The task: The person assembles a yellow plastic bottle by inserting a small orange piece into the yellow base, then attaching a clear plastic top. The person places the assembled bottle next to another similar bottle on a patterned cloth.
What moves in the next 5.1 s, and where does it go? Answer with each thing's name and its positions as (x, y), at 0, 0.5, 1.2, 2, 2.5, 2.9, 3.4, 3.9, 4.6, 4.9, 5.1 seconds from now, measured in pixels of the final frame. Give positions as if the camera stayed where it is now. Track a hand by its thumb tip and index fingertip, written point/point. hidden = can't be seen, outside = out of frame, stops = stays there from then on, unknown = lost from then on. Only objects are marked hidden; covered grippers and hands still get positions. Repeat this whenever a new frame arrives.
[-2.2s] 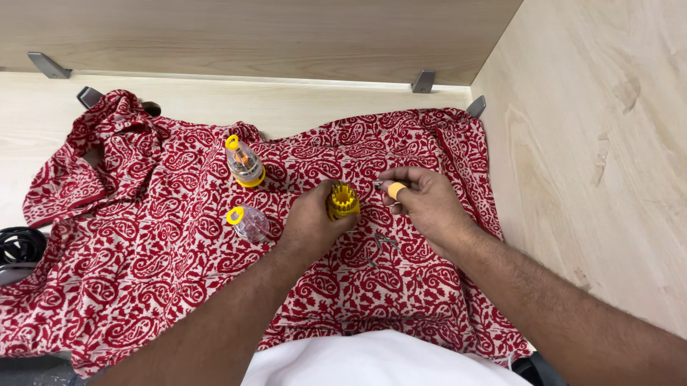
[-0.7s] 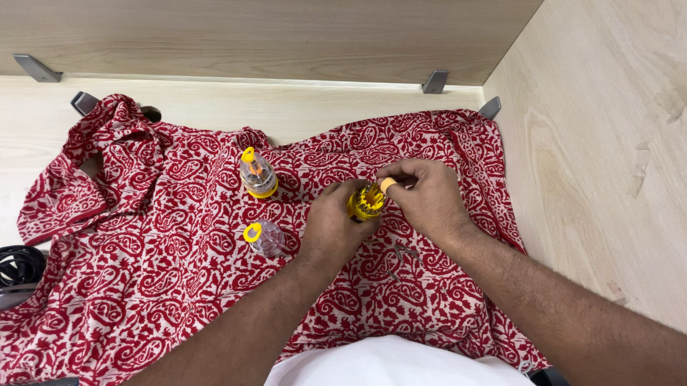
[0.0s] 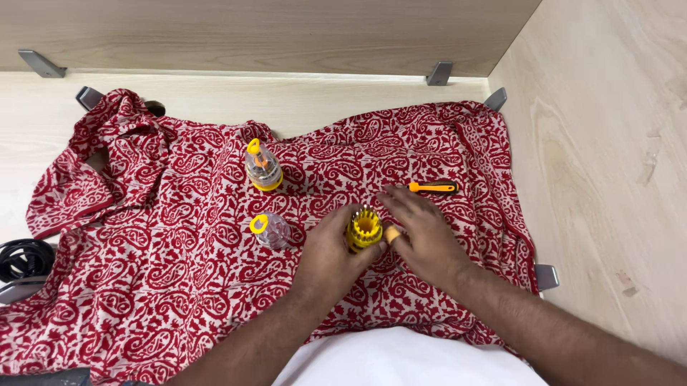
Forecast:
yellow bit holder base: (365, 229) (360, 252) (359, 223) (370, 180) (371, 186) (372, 188) (371, 186) (365, 194) (365, 228) stops
small metal screwdriver bit: hidden hidden (410, 205) (394, 150) (385, 161) (384, 163) (380, 165) hidden hidden hidden hidden
left hand: (384, 248)/(358, 207) (375, 272)/(359, 231) (365, 242)/(356, 199) (383, 199)/(362, 159) (385, 202)/(364, 166) (385, 204)/(365, 168) (384, 204)/(363, 171) (379, 210)/(354, 180) (377, 244)/(356, 210) (374, 243)/(351, 208) (372, 241)/(355, 209)
right hand: (389, 233)/(381, 194) (401, 256)/(396, 224) (415, 219)/(408, 200) (406, 155)/(396, 145) (403, 161)/(394, 154) (396, 163)/(393, 157) (392, 169)/(386, 160) (390, 226)/(392, 198) (416, 263)/(401, 226) (431, 263)/(416, 246) (428, 257)/(421, 239)

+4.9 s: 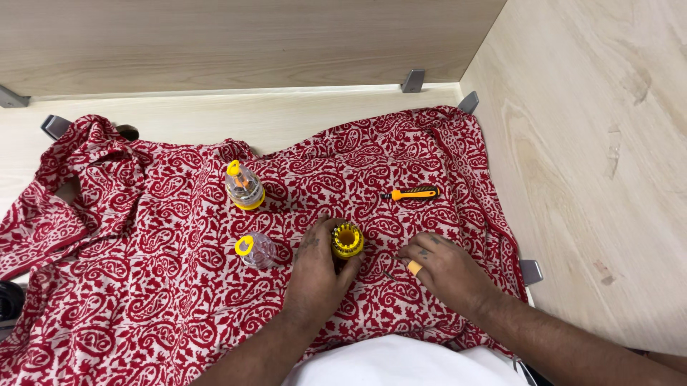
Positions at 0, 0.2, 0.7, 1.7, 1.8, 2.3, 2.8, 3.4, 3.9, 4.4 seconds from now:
yellow bit holder base: (347, 241) (347, 238) (344, 239) (349, 241) (349, 241) (348, 240) (347, 238) (359, 204) (362, 186) (360, 194)
small metal screwdriver bit: hidden hidden hidden (374, 211) (374, 211) (378, 211) (378, 210) (386, 177) (378, 159) (370, 170)
left hand: (359, 255)/(333, 222) (356, 254)/(337, 223) (368, 250)/(335, 199) (358, 234)/(355, 229) (358, 234)/(357, 230) (356, 265)/(345, 213) (359, 257)/(344, 217) (369, 226)/(351, 185) (375, 205)/(354, 165) (373, 210)/(354, 174)
right hand: (416, 270)/(401, 255) (414, 264)/(405, 247) (405, 251)/(399, 244) (385, 215)/(380, 206) (385, 215)/(380, 208) (391, 209)/(384, 204) (389, 215)/(383, 208) (401, 176)/(390, 166) (392, 160)/(384, 151) (384, 177)/(378, 167)

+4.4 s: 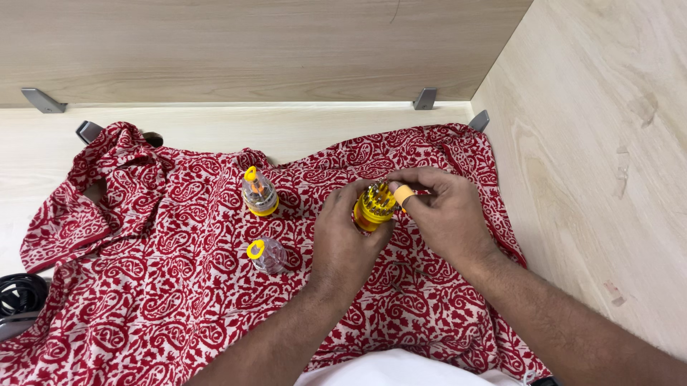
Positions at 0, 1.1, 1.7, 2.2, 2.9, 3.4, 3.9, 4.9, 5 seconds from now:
yellow bit holder base: (375, 206) (364, 260) (361, 255) (363, 234) (370, 201) (369, 185) (372, 191) (363, 257) (363, 256)
small metal screwdriver bit: hidden hidden hidden (399, 209) (407, 178) (391, 163) (387, 172) hidden hidden
left hand: (387, 222)/(370, 186) (373, 281)/(359, 243) (367, 276)/(358, 229) (378, 250)/(360, 214) (386, 220)/(363, 182) (388, 203)/(363, 164) (386, 207)/(368, 169) (378, 276)/(355, 233) (377, 276)/(356, 243)
right hand: (399, 190)/(393, 181) (413, 285)/(407, 271) (422, 272)/(419, 261) (410, 218)/(402, 199) (413, 183)/(405, 177) (407, 167)/(402, 158) (398, 176)/(396, 165) (417, 283)/(399, 248) (428, 282)/(417, 259)

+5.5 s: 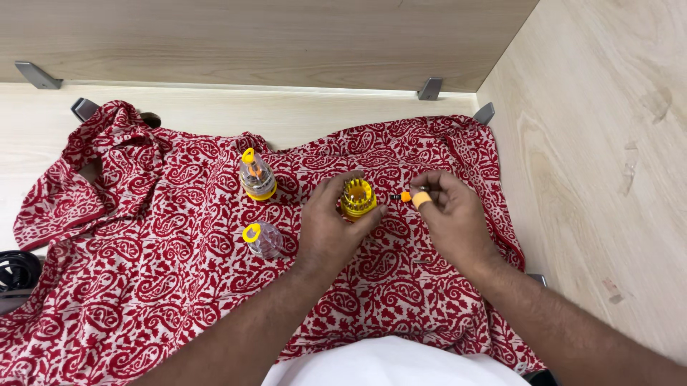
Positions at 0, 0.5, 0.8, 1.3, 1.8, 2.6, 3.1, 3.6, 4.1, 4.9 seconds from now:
yellow bit holder base: (357, 198) (362, 183) (364, 185) (356, 202) (339, 215) stops
small metal screwdriver bit: (409, 186) (383, 158) (377, 166) hidden hidden hidden hidden hidden hidden hidden
left hand: (385, 212)/(361, 177) (389, 201)/(364, 162) (386, 204)/(364, 164) (377, 221)/(353, 182) (362, 233)/(334, 189) (344, 280)/(317, 236) (353, 294)/(323, 240) (359, 241)/(317, 195) (353, 274)/(308, 219) (344, 311)/(319, 253)
right hand: (421, 201)/(414, 187) (394, 163)/(384, 155) (389, 169)/(379, 164) (384, 190)/(375, 175) (390, 276)/(395, 225) (373, 257)/(374, 242) (392, 238)/(392, 229) (375, 290)/(370, 269) (383, 283)/(377, 245) (424, 272)/(422, 229)

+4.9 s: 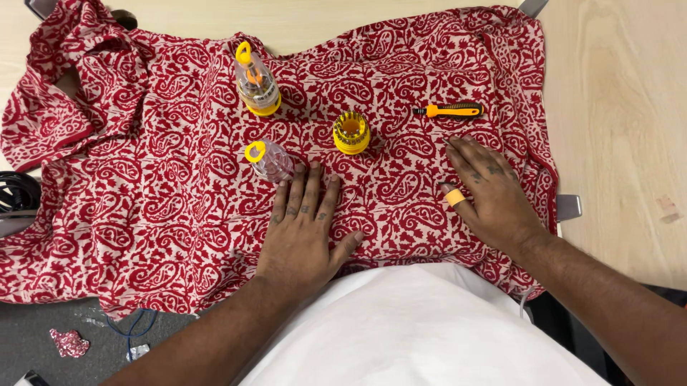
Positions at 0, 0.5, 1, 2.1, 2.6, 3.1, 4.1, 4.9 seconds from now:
yellow bit holder base: (351, 133) (351, 133) (351, 133) (372, 141) (396, 175) (402, 182) stops
clear plastic top with yellow loop: (269, 161) (269, 161) (269, 161) (269, 161) (269, 161) (269, 161) (269, 161) (187, 147)
small metal screwdriver bit: hidden (467, 151) (467, 142) (397, 132) (421, 160) (428, 169) (430, 175) (449, 156)
left hand: (361, 231)/(333, 172) (335, 254)/(319, 197) (360, 192)/(327, 153) (379, 164)/(365, 121) (414, 193)/(392, 154) (410, 204)/(396, 158) (354, 256)/(331, 195) (170, 134)/(176, 132)
right hand: (448, 192)/(449, 145) (483, 166)/(474, 149) (475, 145)/(471, 137) (404, 132)/(413, 113) (431, 166)/(435, 143) (434, 174)/(437, 149) (443, 180)/(438, 154) (465, 159)/(462, 138)

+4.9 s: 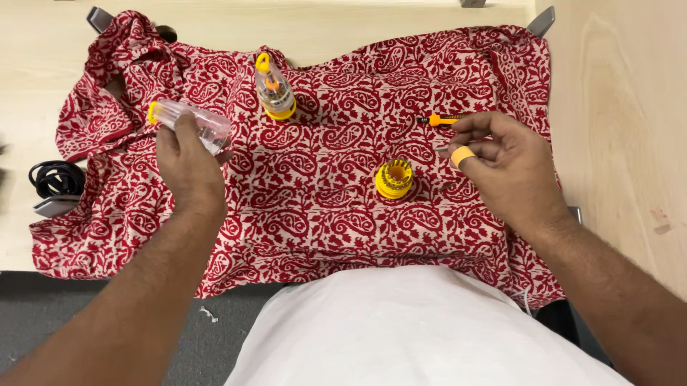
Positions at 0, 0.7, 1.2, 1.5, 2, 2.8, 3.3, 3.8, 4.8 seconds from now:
yellow bit holder base: (394, 179) (394, 179) (394, 179) (394, 179) (394, 179) (394, 179) (394, 179) (394, 179) (384, 145)
clear plastic top with yellow loop: (193, 124) (315, 86) stops
assembled clear and yellow bottle: (274, 88) (274, 88) (261, 66) (204, 43) (252, 59) stops
orange and black screwdriver handle: (444, 120) (444, 120) (470, 69) (460, 83) (443, 100) (443, 94) stops
red paisley cloth: (309, 163) (309, 163) (309, 163) (309, 163) (309, 163) (309, 163) (302, 137) (302, 141) (303, 143)
small metal screwdriver bit: (442, 149) (488, 156) hidden hidden hidden hidden hidden (472, 140) (421, 134)
left hand: (183, 114)/(190, 114) (291, 105)/(267, 89) (281, 81)/(252, 51) (221, 43)/(212, 44) (279, 78)/(252, 51) (322, 225)/(304, 164) (332, 214)/(314, 145) (323, 227)/(317, 158) (407, 165)/(401, 126)
right hand: (457, 152)/(456, 132) (509, 139)/(489, 132) (488, 92)/(498, 82) (483, 100)/(489, 95) (469, 125)/(475, 104) (433, 222)/(463, 181) (449, 176)/(467, 150) (473, 148)/(471, 130) (431, 142)/(426, 130)

